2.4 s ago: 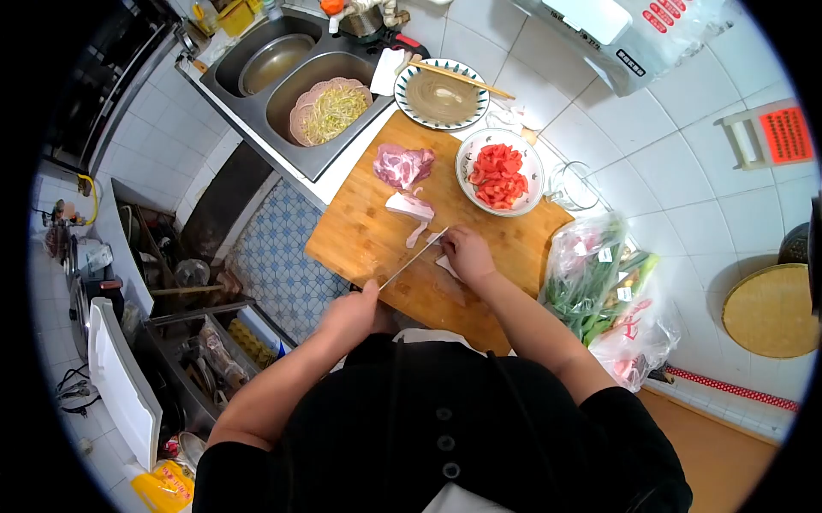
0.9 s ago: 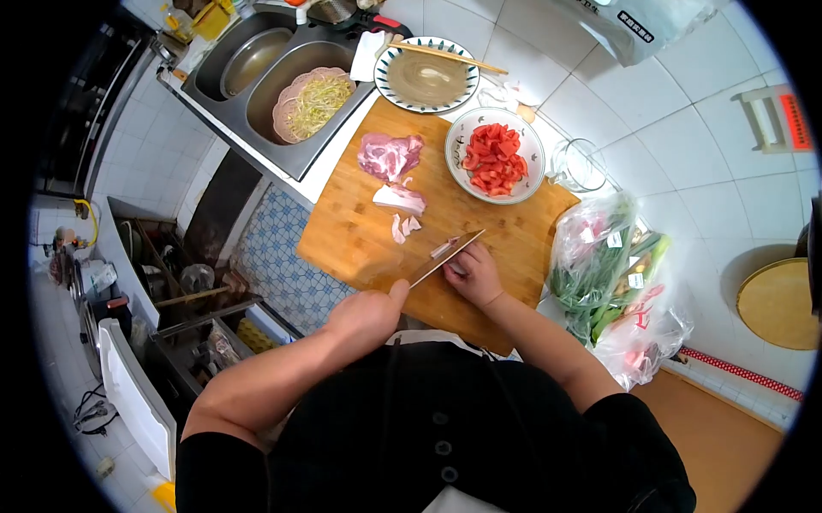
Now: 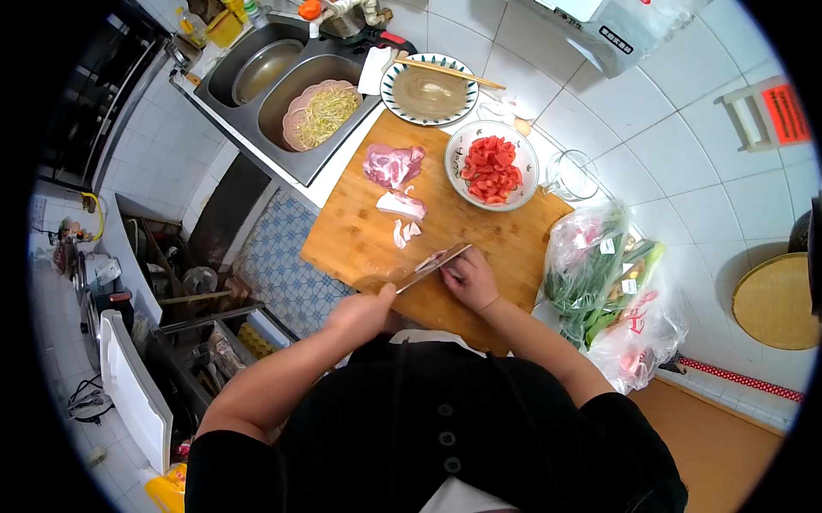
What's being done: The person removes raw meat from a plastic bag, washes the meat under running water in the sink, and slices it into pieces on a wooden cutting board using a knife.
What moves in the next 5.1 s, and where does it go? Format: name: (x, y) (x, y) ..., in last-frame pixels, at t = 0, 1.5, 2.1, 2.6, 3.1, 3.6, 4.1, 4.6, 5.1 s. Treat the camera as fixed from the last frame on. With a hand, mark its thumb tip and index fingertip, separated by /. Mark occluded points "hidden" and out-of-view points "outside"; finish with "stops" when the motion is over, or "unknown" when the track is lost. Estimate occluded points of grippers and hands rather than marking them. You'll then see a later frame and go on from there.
steel cleaver with black handle: (429, 268) (423, 280) (390, 288) (388, 290) (370, 299) (371, 253) (374, 253) (396, 260) (431, 228)
left hand: (381, 307)/(381, 296) (378, 318)/(379, 308) (350, 312)/(357, 296) (350, 310)/(356, 295) (327, 329)/(327, 322) (345, 309)/(338, 300) (344, 306)/(336, 301) (356, 313)/(355, 305) (390, 275)/(391, 269)
right hand: (444, 272)/(447, 264) (453, 274)/(453, 266) (432, 252)/(420, 247) (401, 275)/(391, 271) (431, 258)/(425, 248) (425, 256)/(420, 246) (417, 262)/(410, 248) (427, 262)/(423, 256) (429, 264)/(422, 257)

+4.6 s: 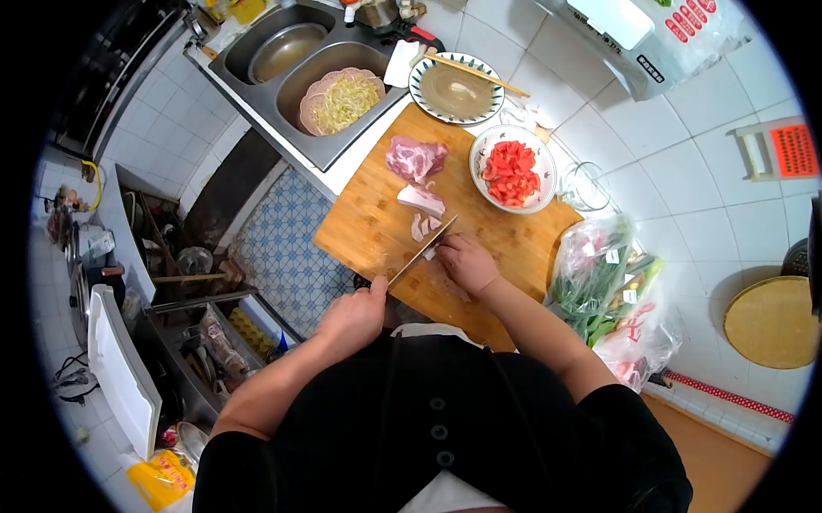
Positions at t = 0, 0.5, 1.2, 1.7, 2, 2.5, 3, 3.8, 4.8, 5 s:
steel cleaver with black handle: (419, 253) (453, 224) (389, 281) (395, 272) (449, 264) (457, 271) (500, 239) (464, 267) stops
small strip of fatty pork: (469, 273) (469, 273) (469, 273) (469, 273) (467, 265) (476, 266) (479, 260) (480, 266) stops
left hand: (374, 304)/(373, 295) (409, 268)/(410, 262) (346, 308)/(343, 302) (349, 302)/(350, 293) (393, 313)/(396, 298) (396, 318)/(400, 305) (449, 268)/(448, 261) (408, 307)/(405, 300) (409, 307)/(412, 291) (412, 305)/(412, 296)
right hand: (444, 258)/(439, 252) (445, 260)/(438, 253) (430, 230)/(432, 225) (460, 236)/(460, 231) (465, 273)/(469, 266) (465, 272)/(469, 267) (467, 270)/(473, 267) (469, 272)/(474, 270) stops

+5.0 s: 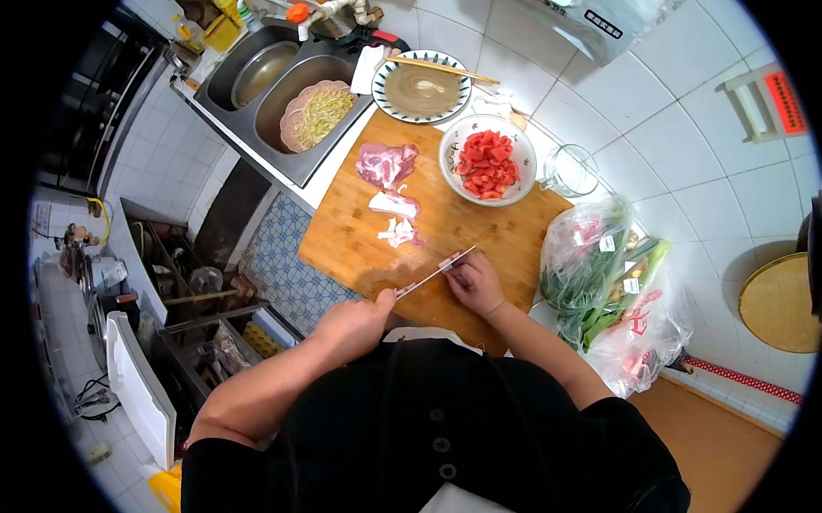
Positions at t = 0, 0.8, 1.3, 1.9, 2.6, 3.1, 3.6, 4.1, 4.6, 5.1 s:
steel cleaver with black handle: (432, 273) (431, 270) (410, 284) (416, 289) (378, 312) (383, 261) (420, 224) (415, 216) (402, 257) (404, 255)
small strip of fatty pork: (457, 269) (454, 269) (490, 252) stops
left hand: (378, 314)/(380, 304) (382, 310)/(385, 297) (379, 317)/(385, 299) (384, 316)/(394, 301) (335, 341)/(334, 327) (341, 302)/(333, 298) (372, 269)/(372, 262) (375, 265)/(372, 258) (352, 305)/(349, 296) (358, 302)/(354, 296)
right hand: (450, 276)/(455, 273) (453, 277)/(455, 272) (434, 274)/(430, 259) (411, 272)/(398, 263) (427, 240)/(426, 235) (410, 264)/(411, 255) (412, 259)/(411, 250) (410, 259)/(409, 246) (432, 258)/(433, 252) (437, 260)/(436, 252)

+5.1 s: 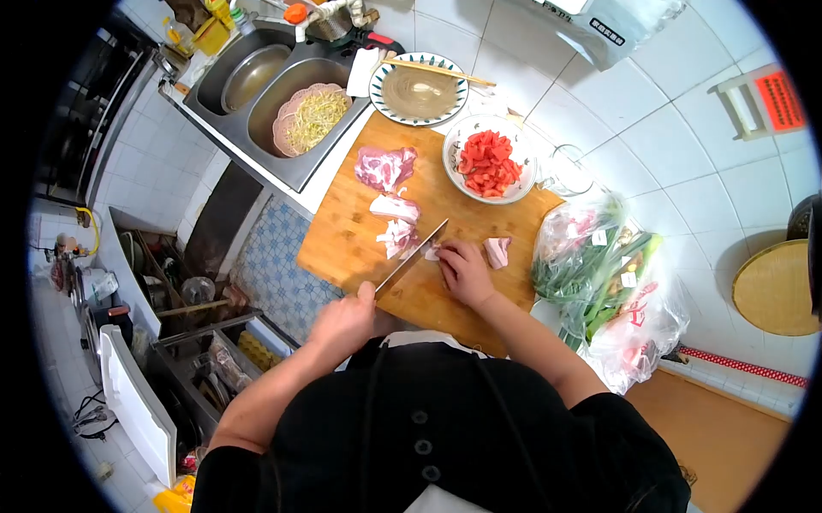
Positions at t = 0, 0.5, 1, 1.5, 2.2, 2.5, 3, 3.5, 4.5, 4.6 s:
steel cleaver with black handle: (410, 258) (428, 242) (382, 273) (387, 286) (396, 255) (393, 252) (394, 253) (414, 279) (444, 254) (452, 248)
small strip of fatty pork: (497, 253) (497, 253) (497, 253) (488, 255) (393, 293) (406, 279) (433, 266) (436, 265) stops
left hand: (365, 306)/(361, 301) (388, 289)/(387, 283) (346, 325)/(341, 317) (346, 322)/(338, 319) (366, 302)/(357, 296) (365, 300)/(357, 294) (363, 297)/(354, 288) (363, 332)/(361, 325) (400, 306)/(397, 293) (406, 299)/(401, 287)
right hand: (441, 262)/(440, 254) (436, 261)/(434, 256) (441, 260)/(442, 256) (484, 238)/(490, 226) (408, 299)/(402, 280) (410, 287)/(405, 271) (439, 272)/(441, 260) (433, 270)/(436, 266) (432, 271)/(433, 263) (439, 272)/(440, 266)

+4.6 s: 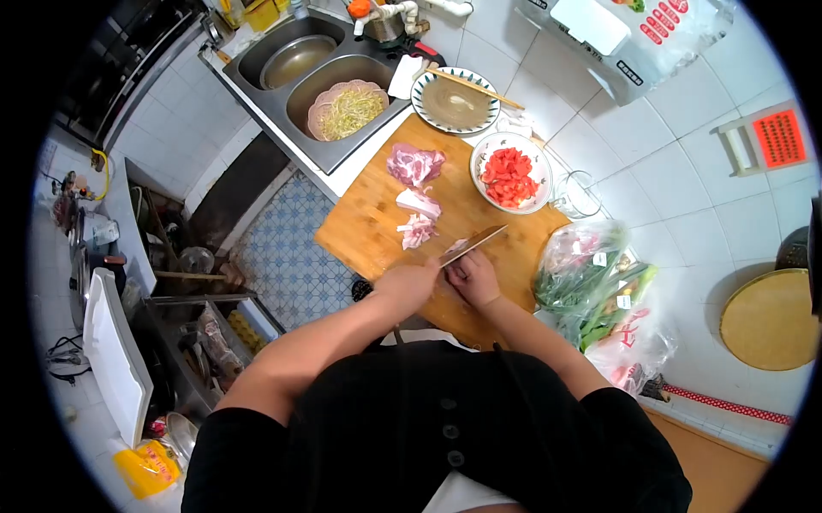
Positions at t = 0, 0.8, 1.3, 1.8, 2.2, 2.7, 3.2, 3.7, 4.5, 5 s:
steel cleaver with black handle: (470, 245) (434, 259) (445, 277) (456, 266) (463, 258) (433, 263) (459, 275) (487, 260) (491, 259) (474, 265)
small strip of fatty pork: (456, 262) (454, 279) (456, 277) (453, 272) (455, 270) (463, 278) stops
left hand: (420, 285)/(417, 275) (391, 298)/(388, 290) (391, 321)/(391, 312) (407, 302)/(406, 297) (410, 297)/(410, 288) (393, 293)/(386, 284) (404, 305)/(402, 298) (433, 287)/(433, 279) (443, 294)/(443, 286) (423, 307)/(427, 288)
right hand: (452, 268)/(454, 263) (451, 284)/(459, 276) (452, 282)/(460, 280) (451, 279)/(459, 277) (451, 281)/(457, 278) (465, 288)/(471, 284) (467, 285)/(472, 274) (466, 288)/(470, 274) (468, 285)/(472, 275) (470, 289)/(475, 281)

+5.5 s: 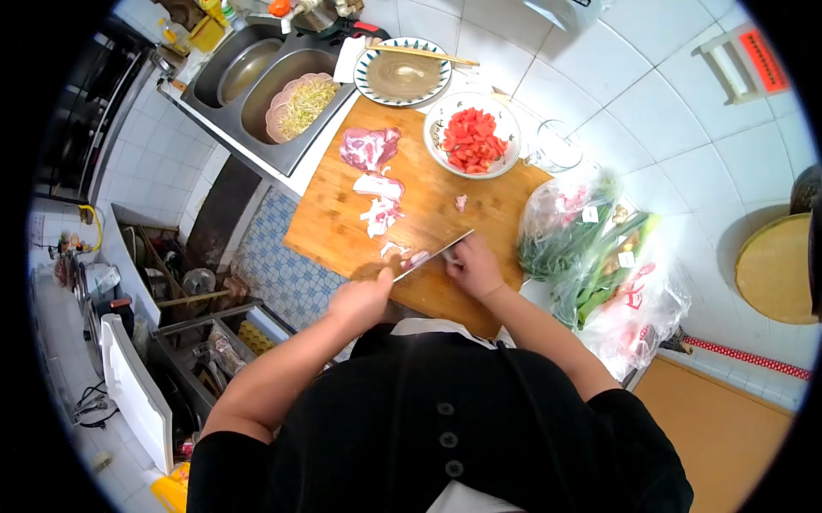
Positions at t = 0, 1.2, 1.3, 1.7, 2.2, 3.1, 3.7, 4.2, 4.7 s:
steel cleaver with black handle: (430, 255) (367, 291) (364, 281) (391, 245) (417, 221) (372, 232) (390, 245) (412, 246) (454, 225)
small strip of fatty pork: (451, 256) (479, 228) (481, 225) (481, 225) (481, 225) (483, 224) (435, 233) (434, 236) (441, 232)
left hand: (379, 294)/(379, 282) (326, 314)/(321, 306) (321, 311)/(316, 305) (351, 293)/(342, 285) (371, 270)/(369, 263) (343, 279)/(334, 276) (357, 294)/(346, 289) (349, 286)/(350, 275) (393, 252)/(395, 246)
right hand: (453, 263)/(455, 255) (425, 208)/(425, 198) (428, 222)/(427, 212) (420, 243)/(422, 237) (421, 241)/(422, 236) (486, 230)/(490, 212) (452, 260)/(446, 238) (441, 256)/(437, 245) (442, 257)/(437, 245)

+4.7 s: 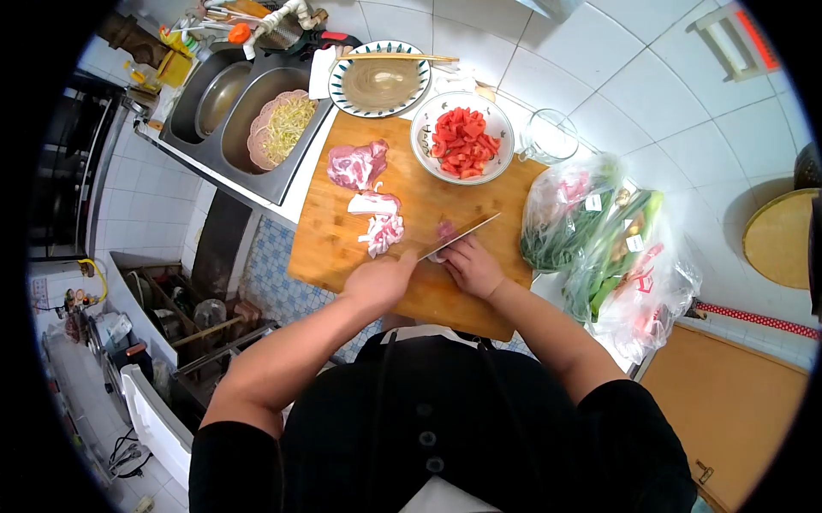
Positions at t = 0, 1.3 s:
steel cleaver with black handle: (456, 237) (394, 271)
small strip of fatty pork: (443, 244) (473, 218)
left hand: (397, 274)/(399, 266) (357, 330)/(351, 323)
right hand: (448, 268)/(441, 257) (425, 265)/(413, 258)

